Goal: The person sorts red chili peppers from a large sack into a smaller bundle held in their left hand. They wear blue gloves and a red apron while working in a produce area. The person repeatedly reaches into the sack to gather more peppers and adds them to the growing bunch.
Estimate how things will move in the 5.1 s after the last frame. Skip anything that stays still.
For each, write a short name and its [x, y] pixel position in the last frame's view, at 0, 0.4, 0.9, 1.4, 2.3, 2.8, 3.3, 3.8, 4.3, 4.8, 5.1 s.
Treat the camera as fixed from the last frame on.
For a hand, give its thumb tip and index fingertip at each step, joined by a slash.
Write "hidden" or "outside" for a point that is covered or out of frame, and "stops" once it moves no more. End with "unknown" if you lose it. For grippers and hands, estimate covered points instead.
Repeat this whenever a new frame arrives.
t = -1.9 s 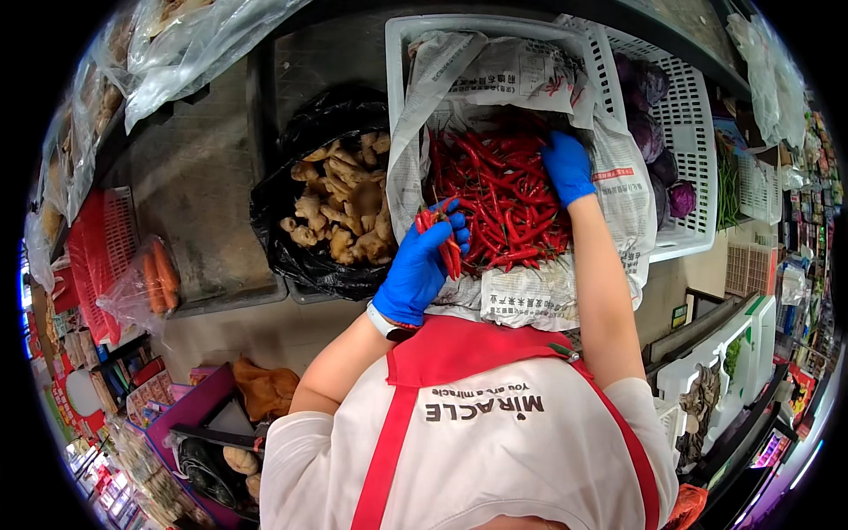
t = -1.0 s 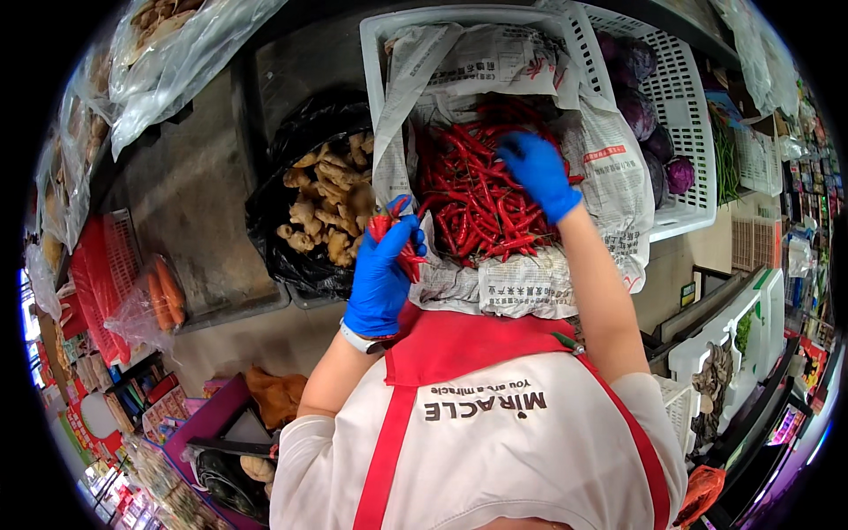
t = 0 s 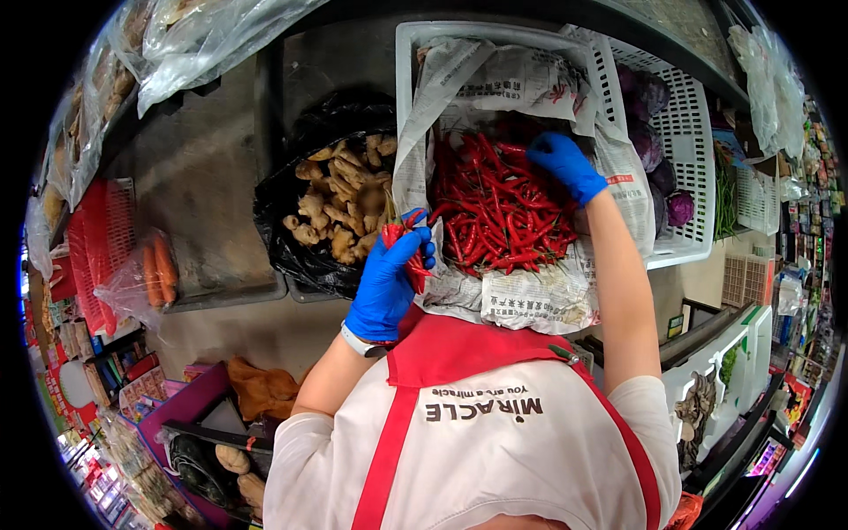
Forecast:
bunch of red chili peppers: [408, 249] [412, 251] [413, 250] [385, 242] [418, 245] [443, 249] [388, 252] stops
long red chili pepper: [511, 148] [519, 178] [519, 185] hidden hidden hidden hidden hidden hidden hidden hidden
left hand: [412, 238]/[419, 213] [413, 235]/[423, 215] [415, 235]/[426, 215] [381, 228]/[389, 209] [422, 232]/[431, 210] [453, 230]/[463, 217] [390, 238]/[395, 219] stops
right hand: [529, 154]/[529, 144] [534, 190]/[522, 187] [532, 198]/[525, 190] [536, 194]/[537, 183] [543, 151]/[548, 143] [473, 213]/[465, 211] [515, 165]/[515, 142] [465, 216]/[456, 190] [479, 194]/[477, 166] [515, 190]/[510, 169] [473, 201]/[467, 176]

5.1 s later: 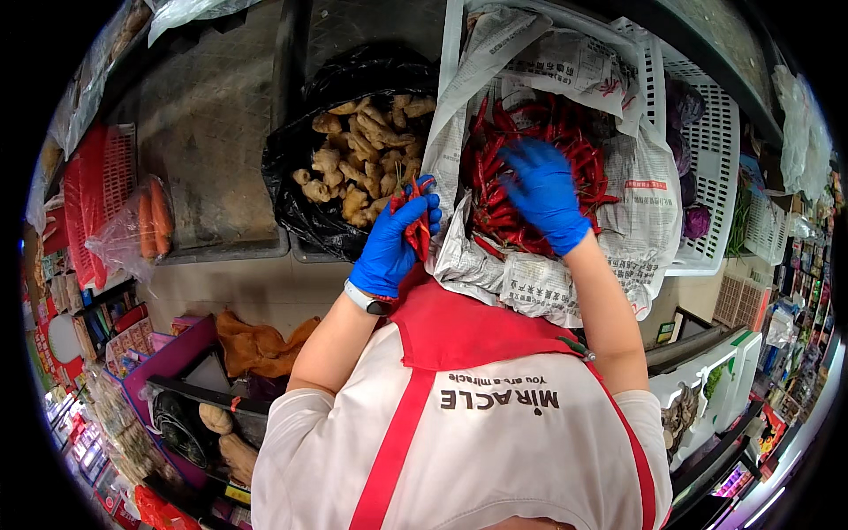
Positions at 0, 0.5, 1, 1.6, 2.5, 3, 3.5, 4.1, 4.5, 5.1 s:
bunch of red chili peppers: [415, 220] [416, 219] [415, 218] [417, 219] [417, 219] [417, 221] [417, 219] [448, 215] [458, 208] [419, 211]
plump red chili pepper: hidden hidden hidden hidden hidden hidden hidden [525, 160] [463, 226] hidden
left hand: [419, 203]/[428, 183] [421, 203]/[432, 182] [421, 201]/[432, 182] [421, 202]/[430, 183] [421, 203]/[430, 182] [421, 203]/[431, 183] [421, 201]/[430, 180] [447, 184]/[463, 174] [454, 188]/[474, 180] [413, 193]/[430, 174]
right hand: [508, 178]/[506, 152] [544, 158]/[542, 143] [573, 159]/[572, 138] [488, 207]/[481, 187] [536, 174]/[542, 166] [481, 180]/[480, 176] [485, 169]/[477, 163] [537, 178]/[543, 161] [483, 234]/[464, 228] [479, 175]/[471, 162]

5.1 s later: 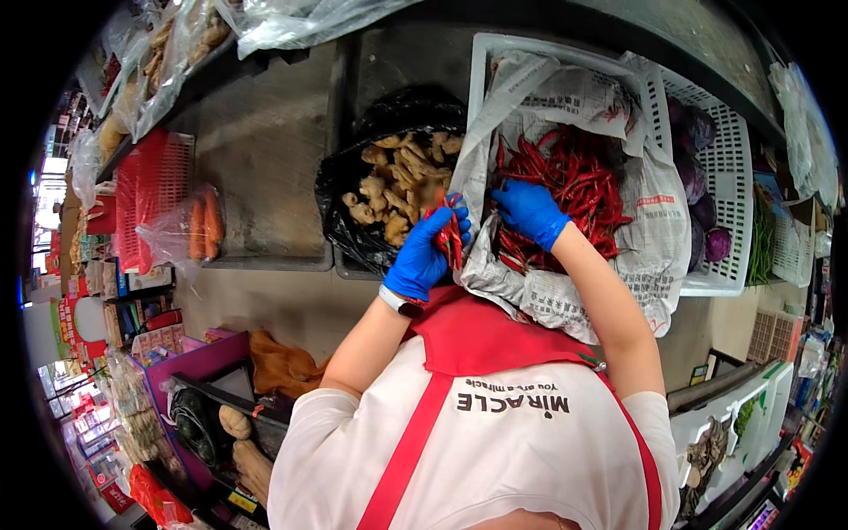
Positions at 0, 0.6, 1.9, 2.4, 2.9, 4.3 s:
bunch of red chili peppers: [448, 231] [463, 232] [444, 239] [446, 238] [452, 237] [466, 237]
left hand: [442, 214]/[459, 200] [459, 209]/[469, 203] [438, 219]/[457, 208] [440, 221]/[456, 208] [447, 218]/[462, 207] [470, 218]/[483, 215]
right hand: [503, 206]/[496, 195] [487, 157]/[485, 147] [492, 176]/[495, 164] [494, 177]/[497, 171] [499, 174]/[501, 168] [504, 155]/[504, 143]

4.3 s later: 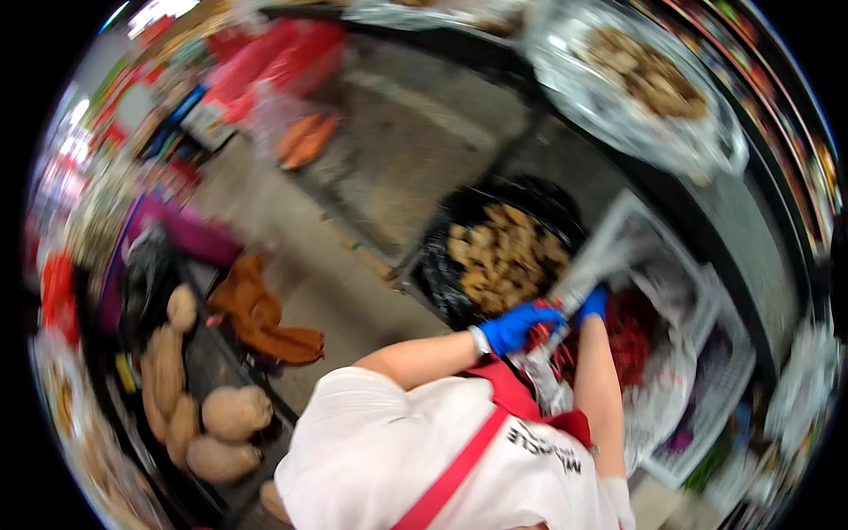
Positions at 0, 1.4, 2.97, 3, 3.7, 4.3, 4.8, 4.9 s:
bunch of red chili peppers: [542, 326] [515, 296] [486, 272] [480, 275] [548, 317] [528, 309] stops
left hand: [556, 315]/[563, 319] [523, 288]/[539, 277] [484, 262]/[502, 248] [482, 264]/[501, 249] [560, 307]/[566, 302] [536, 295]/[546, 295] stops
right hand: [574, 280]/[579, 271] [586, 468]/[585, 476] [581, 433]/[586, 436] [578, 435]/[584, 438] [556, 490]/[551, 495] [581, 346]/[583, 335] [607, 334]/[613, 316] [609, 336]/[613, 321]

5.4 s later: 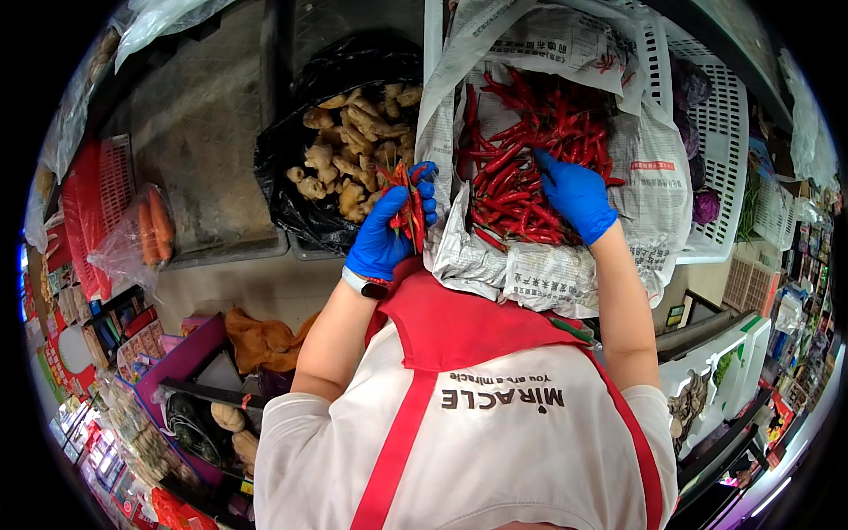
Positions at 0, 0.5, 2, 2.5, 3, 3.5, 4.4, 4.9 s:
slim red chili pepper: hidden hidden hidden hidden hidden [537, 210] [419, 200] [402, 200]
left hand: [399, 190]/[425, 169] [401, 190]/[427, 169] [397, 204]/[427, 175] [400, 205]/[429, 177] [401, 204]/[430, 177] [399, 206]/[431, 178] [410, 206]/[428, 175] [405, 214]/[422, 176]
right hand: [548, 177]/[538, 153] [534, 180]/[537, 170] [540, 198]/[539, 183] [528, 195]/[529, 181] [562, 168]/[570, 157] [544, 226]/[550, 212] [433, 232]/[435, 209] [568, 176]/[569, 162]

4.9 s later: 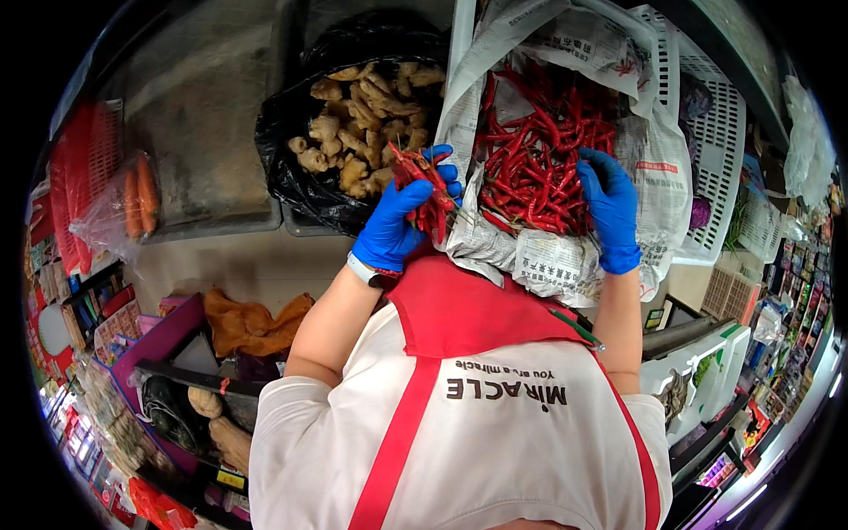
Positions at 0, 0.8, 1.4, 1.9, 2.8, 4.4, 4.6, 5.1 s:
curved red chili pepper: hidden [537, 187] [554, 178] [563, 187] [425, 183] hidden [439, 173] [443, 175]
right hand: [580, 167]/[582, 154] [547, 176]/[534, 181] [562, 181]/[540, 178] [569, 199]/[547, 191] [433, 215]/[444, 198] [510, 190]/[526, 186] [502, 189]/[521, 183] [505, 177]/[519, 172]

